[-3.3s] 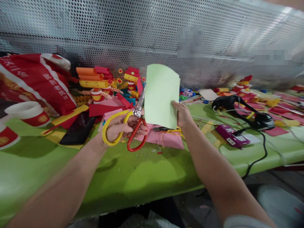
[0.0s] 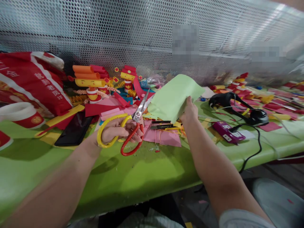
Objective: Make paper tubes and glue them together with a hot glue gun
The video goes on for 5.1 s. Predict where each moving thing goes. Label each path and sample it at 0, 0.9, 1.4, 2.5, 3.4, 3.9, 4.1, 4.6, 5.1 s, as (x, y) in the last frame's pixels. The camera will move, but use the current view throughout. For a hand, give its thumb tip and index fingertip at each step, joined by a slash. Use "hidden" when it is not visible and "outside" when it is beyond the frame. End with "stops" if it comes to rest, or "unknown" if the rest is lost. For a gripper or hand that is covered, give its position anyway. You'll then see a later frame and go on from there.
scissors with yellow and red handles: (130, 123) (135, 127) (140, 129) (139, 127) (134, 123) (136, 124) (135, 124) (134, 122) (131, 121)
light green paper sheet: (175, 98) (179, 93) (190, 92) (174, 94) (169, 96) (170, 95) (171, 95) (165, 99) (160, 104)
left hand: (129, 137)/(140, 134) (133, 140)/(144, 134) (136, 146)/(148, 140) (136, 142)/(151, 129) (133, 138)/(143, 127) (133, 140)/(148, 129) (133, 139)/(147, 129) (133, 138)/(142, 127) (132, 136)/(133, 131)
right hand: (188, 95)/(185, 100) (190, 96)/(186, 97) (188, 97)/(184, 99) (183, 96)/(181, 99) (177, 95)/(175, 99) (180, 94)/(176, 98) (180, 95)/(177, 98) (174, 95)/(172, 100) (168, 100)/(169, 101)

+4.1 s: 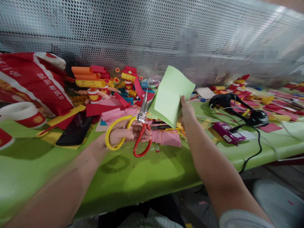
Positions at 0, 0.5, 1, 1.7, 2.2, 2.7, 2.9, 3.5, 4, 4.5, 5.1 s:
scissors with yellow and red handles: (136, 124) (135, 122) (132, 121) (130, 120) (128, 119) (127, 117) (126, 116) (114, 117) (118, 128) (113, 136) (113, 136)
light green paper sheet: (171, 96) (166, 100) (161, 104) (156, 107) (155, 111) (155, 112) (153, 118) (156, 109) (154, 105) (146, 109) (134, 110)
light green paper sheet: hidden hidden hidden hidden hidden hidden hidden (137, 110) (134, 112) (141, 120) (151, 130)
left hand: (134, 139)/(148, 129) (134, 138)/(143, 127) (133, 136)/(134, 131) (135, 134)/(137, 122) (133, 133)/(132, 122) (132, 130)/(131, 119) (133, 129)/(132, 119) (116, 120)/(114, 115) (121, 127)/(121, 122) (128, 117)/(126, 113) (118, 114)/(117, 114)
right hand: (181, 95)/(178, 99) (174, 95)/(173, 100) (168, 100)/(169, 101) (163, 104)/(163, 104) (162, 105)/(161, 106) (162, 106)/(162, 106) (158, 108)/(159, 109) (165, 102)/(164, 105) (168, 100)/(163, 106) (162, 102)/(154, 108) (151, 117)/(150, 114)

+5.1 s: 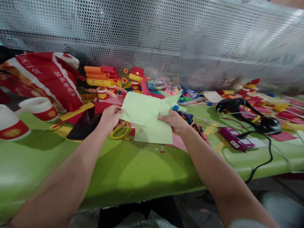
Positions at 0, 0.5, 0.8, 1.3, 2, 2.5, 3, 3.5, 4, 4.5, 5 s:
light green paper sheet: (141, 110) (139, 111) (133, 105) (141, 113) (145, 125) stops
light green paper sheet: (157, 130) (161, 105) (163, 93) (167, 93) stops
left hand: (125, 112)/(124, 112) (127, 118)/(129, 115) (126, 114)/(128, 113) (141, 130)/(141, 128) (142, 135)/(135, 146) (138, 139)/(137, 145) (143, 141)/(139, 142) (142, 138)/(139, 141) (142, 136)/(139, 138) (130, 127)/(130, 130) (128, 132)/(128, 134)

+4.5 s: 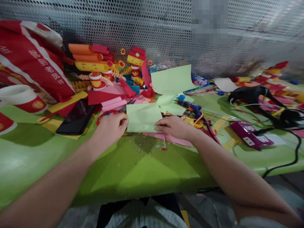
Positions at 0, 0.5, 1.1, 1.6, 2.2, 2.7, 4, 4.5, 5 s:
light green paper sheet: (144, 118) (143, 117) (143, 117) (145, 110) (145, 106) (145, 105) (144, 93) (157, 83) (150, 91)
left hand: (126, 121)/(128, 123) (124, 126)/(125, 128) (125, 127)/(129, 124) (130, 121)/(132, 119) (124, 117)/(128, 114) (127, 113)/(122, 111) (132, 120)/(124, 115) (109, 111)/(101, 101) (110, 110)/(104, 111)
right hand: (156, 128)/(154, 129) (154, 130)/(152, 128) (158, 126)/(152, 126) (162, 113)/(156, 111) (167, 110)/(167, 109) (164, 113)/(169, 114) (162, 113)/(166, 109) (167, 104)/(176, 103) (163, 110)/(171, 105)

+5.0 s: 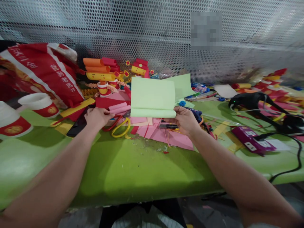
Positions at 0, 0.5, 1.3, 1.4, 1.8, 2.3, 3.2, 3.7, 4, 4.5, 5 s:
light green paper sheet: (152, 98) (149, 109) (146, 104) (146, 104) (147, 106) (148, 104) (144, 121) (141, 119) (143, 114) (146, 114) (149, 124)
left hand: (115, 115)/(110, 115) (125, 118)/(126, 116) (135, 124)/(135, 121) (135, 123)/(135, 120) (129, 116)/(132, 119) (129, 119)/(131, 118) (133, 120)/(133, 113) (132, 121)/(132, 115) (135, 126)/(135, 121) (134, 126)/(138, 118) (138, 126)/(138, 125)
right hand: (165, 114)/(172, 110) (163, 117)/(168, 114) (162, 117)/(166, 115) (163, 117)/(166, 115) (163, 117)/(166, 115) (163, 117)/(168, 114) (165, 118)/(161, 106) (162, 129)/(161, 129) (165, 114)/(167, 123) (164, 112)/(170, 121) (165, 115)/(164, 111)

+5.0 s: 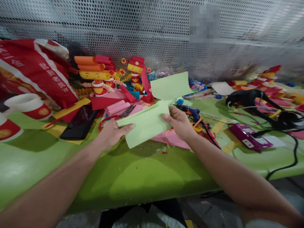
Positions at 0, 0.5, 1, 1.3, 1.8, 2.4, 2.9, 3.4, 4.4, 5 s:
light green paper sheet: (146, 124) (147, 126) (145, 138) (148, 130) (150, 140) (149, 121) (152, 112) (152, 111) (131, 103) (145, 111)
left hand: (135, 127)/(136, 126) (133, 123)/(133, 124) (139, 131)/(137, 136) (139, 127)/(138, 129) (137, 134)/(138, 132) (130, 120)/(132, 120) (132, 115)/(132, 111) (133, 115)/(132, 111) (134, 123)/(131, 128) (141, 130)/(137, 136)
right hand: (162, 115)/(162, 111) (161, 115)/(166, 120) (149, 130)/(149, 128) (154, 123)/(157, 128) (150, 131)/(156, 133) (169, 104)/(161, 112) (142, 136)/(142, 132) (143, 127)/(147, 135) (170, 105)/(167, 115) (166, 110)/(168, 109)

